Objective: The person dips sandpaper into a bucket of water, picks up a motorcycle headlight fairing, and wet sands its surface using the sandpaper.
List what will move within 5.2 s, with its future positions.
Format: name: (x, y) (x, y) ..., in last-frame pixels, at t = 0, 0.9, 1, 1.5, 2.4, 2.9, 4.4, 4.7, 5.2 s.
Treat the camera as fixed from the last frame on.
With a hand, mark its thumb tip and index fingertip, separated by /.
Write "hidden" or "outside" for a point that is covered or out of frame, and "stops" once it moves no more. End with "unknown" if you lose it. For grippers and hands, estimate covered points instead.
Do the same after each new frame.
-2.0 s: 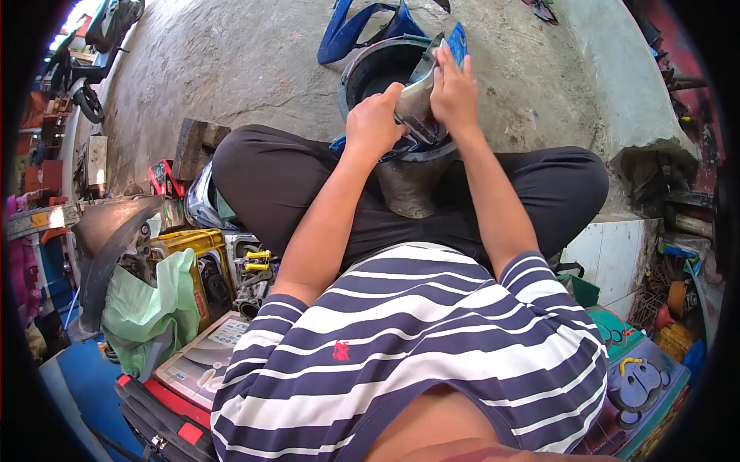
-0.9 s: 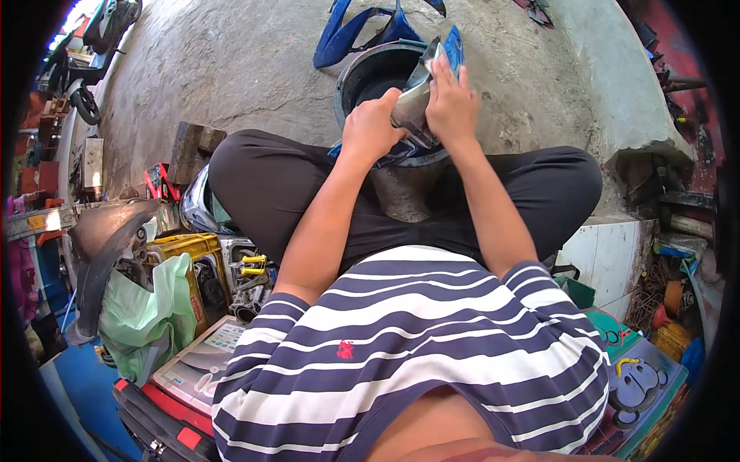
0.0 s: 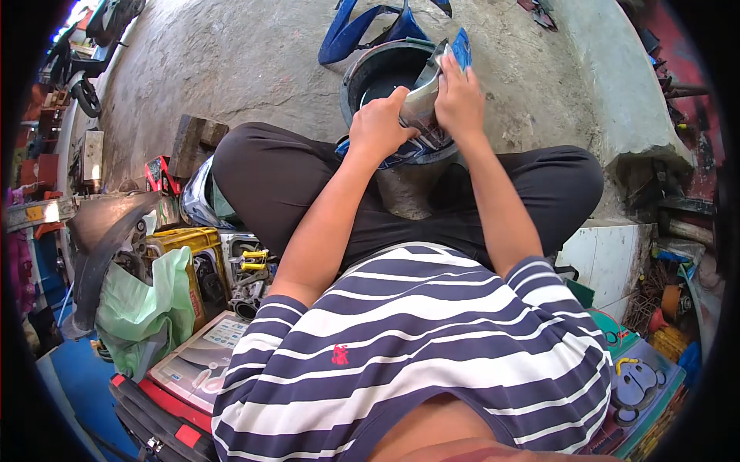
blue motorcycle headlight fairing: (422, 107) (428, 108) (426, 108) (433, 109) (432, 110) (431, 110) (434, 104) stops
piece of sandpaper: (441, 60) (445, 52) (442, 61) (445, 64) (443, 60) (441, 66) (449, 57) (480, 71) (456, 69)
left hand: (416, 133)/(404, 96) (420, 132)/(409, 98) (421, 135)/(408, 99) (421, 132)/(409, 98) (421, 132)/(410, 100) (423, 129)/(413, 98) (428, 123)/(414, 100) (432, 123)/(414, 100) (434, 122)/(415, 103)
right hand: (440, 77)/(443, 56) (444, 64)/(446, 48) (445, 76)/(446, 58) (455, 82)/(446, 60) (450, 78)/(445, 59) (448, 79)/(444, 61) (449, 72)/(450, 54) (489, 65)/(474, 58) (460, 86)/(453, 60)

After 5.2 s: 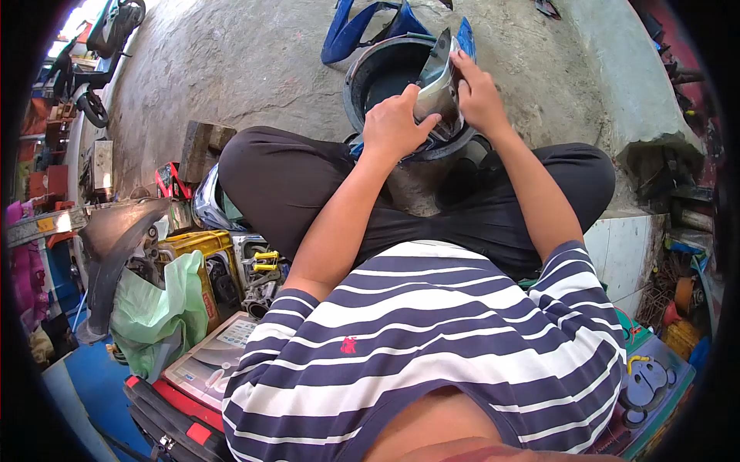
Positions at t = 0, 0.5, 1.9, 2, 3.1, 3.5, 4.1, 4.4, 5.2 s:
blue motorcycle headlight fairing: (438, 99) (431, 108) (438, 127) (436, 126) stops
piece of sandpaper: (457, 62) (449, 59) (475, 77) (452, 103) (458, 98) (452, 107) (465, 97) (477, 86) (448, 120)
left hand: (437, 118)/(417, 99) (420, 111)/(403, 93) (426, 109)/(400, 104) (417, 97)/(399, 103) (419, 95)/(403, 103) (421, 96)/(407, 104) stops
right hand: (462, 80)/(453, 53) (458, 77)/(444, 55) (475, 96)/(467, 75) (459, 114)/(449, 95) (469, 105)/(457, 85) (465, 116)/(454, 99) (474, 107)/(464, 88) (477, 101)/(469, 83) (461, 132)/(448, 114)

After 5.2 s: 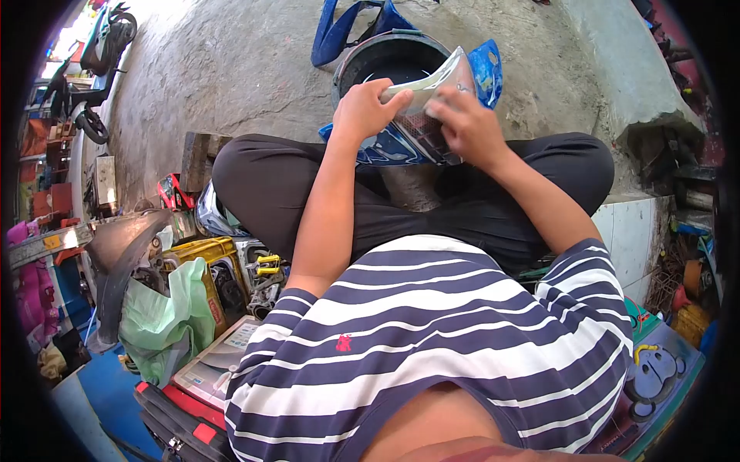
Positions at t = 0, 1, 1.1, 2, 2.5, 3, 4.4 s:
blue motorcycle headlight fairing: (420, 118) (423, 117) (424, 114) (411, 91) stops
piece of sandpaper: (434, 113) (448, 112) (432, 133) (453, 83) (439, 91) (445, 73) (419, 93)
left hand: (408, 95)/(392, 98) (411, 97)/(390, 100) (411, 93)/(389, 97) (363, 66)/(347, 66) (361, 65)/(350, 64) (363, 64)/(353, 64) (366, 66)/(357, 64)
right hand: (448, 124)/(433, 107) (454, 129)/(442, 112) (449, 141)/(434, 126) (463, 94)/(454, 73) (458, 108)/(435, 87) (456, 87)/(435, 66) (444, 108)/(417, 89)

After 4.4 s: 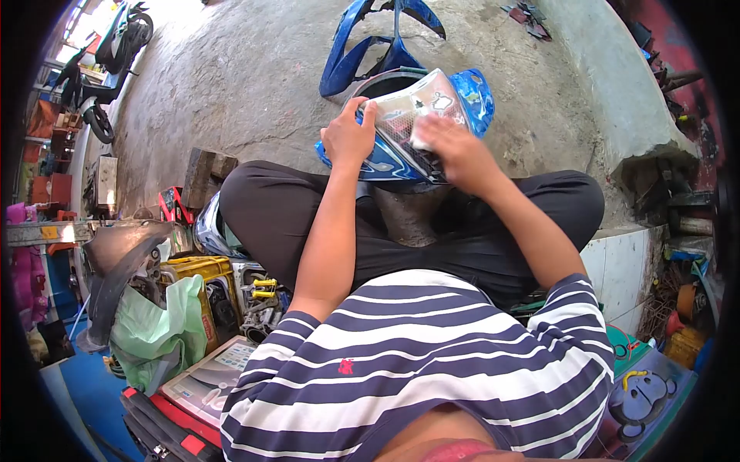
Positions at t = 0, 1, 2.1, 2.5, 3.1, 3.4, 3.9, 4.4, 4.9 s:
piece of sandpaper: (422, 135) (418, 136) (415, 137) (424, 125) (420, 133) (418, 135) (433, 119) (432, 122) (419, 129)
right hand: (444, 150)/(420, 131) (437, 150)/(419, 132) (437, 151)/(413, 135) (444, 139)/(425, 120) (437, 146)/(423, 125) (438, 149)/(420, 129) (446, 134)/(433, 113) (447, 137)/(431, 118) (432, 150)/(419, 134)

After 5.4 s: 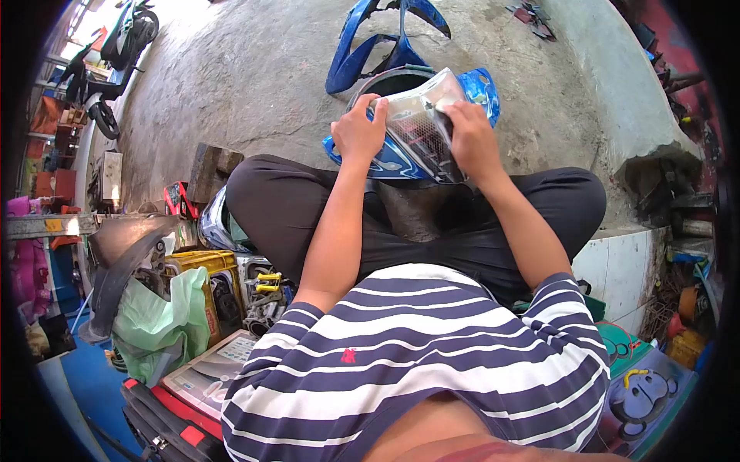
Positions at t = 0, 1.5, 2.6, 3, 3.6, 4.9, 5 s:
piece of sandpaper: (446, 112) (452, 112) (433, 117) (440, 114) (426, 120) (432, 118) (457, 104)
right hand: (455, 124)/(445, 109) (458, 121)/(450, 109) (449, 128)/(438, 114) (451, 124)/(444, 110) (443, 134)/(431, 121) (447, 129)/(438, 114) (464, 115)/(456, 100)

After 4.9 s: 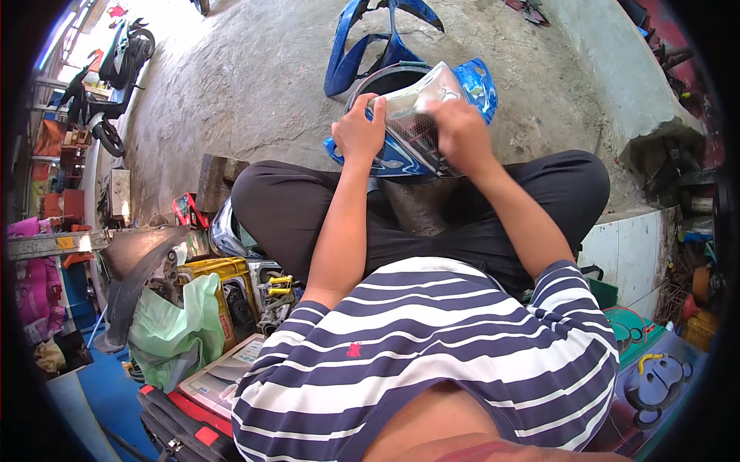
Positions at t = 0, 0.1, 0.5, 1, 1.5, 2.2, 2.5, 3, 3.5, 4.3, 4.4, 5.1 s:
piece of sandpaper: (425, 112) (450, 96) (450, 95) (421, 111) (416, 111) (416, 112) (431, 104) (421, 109) (443, 97) (444, 99) (426, 108) (441, 101)
right hand: (441, 121)/(431, 107) (457, 106)/(449, 92) (457, 105)/(447, 91) (440, 120)/(427, 108) (436, 124)/(421, 112) (440, 120)/(426, 107) (447, 114)/(436, 102) (439, 121)/(427, 108) (457, 103)/(446, 89) (457, 109)/(448, 97) (447, 116)/(436, 105) (456, 111)/(443, 98)

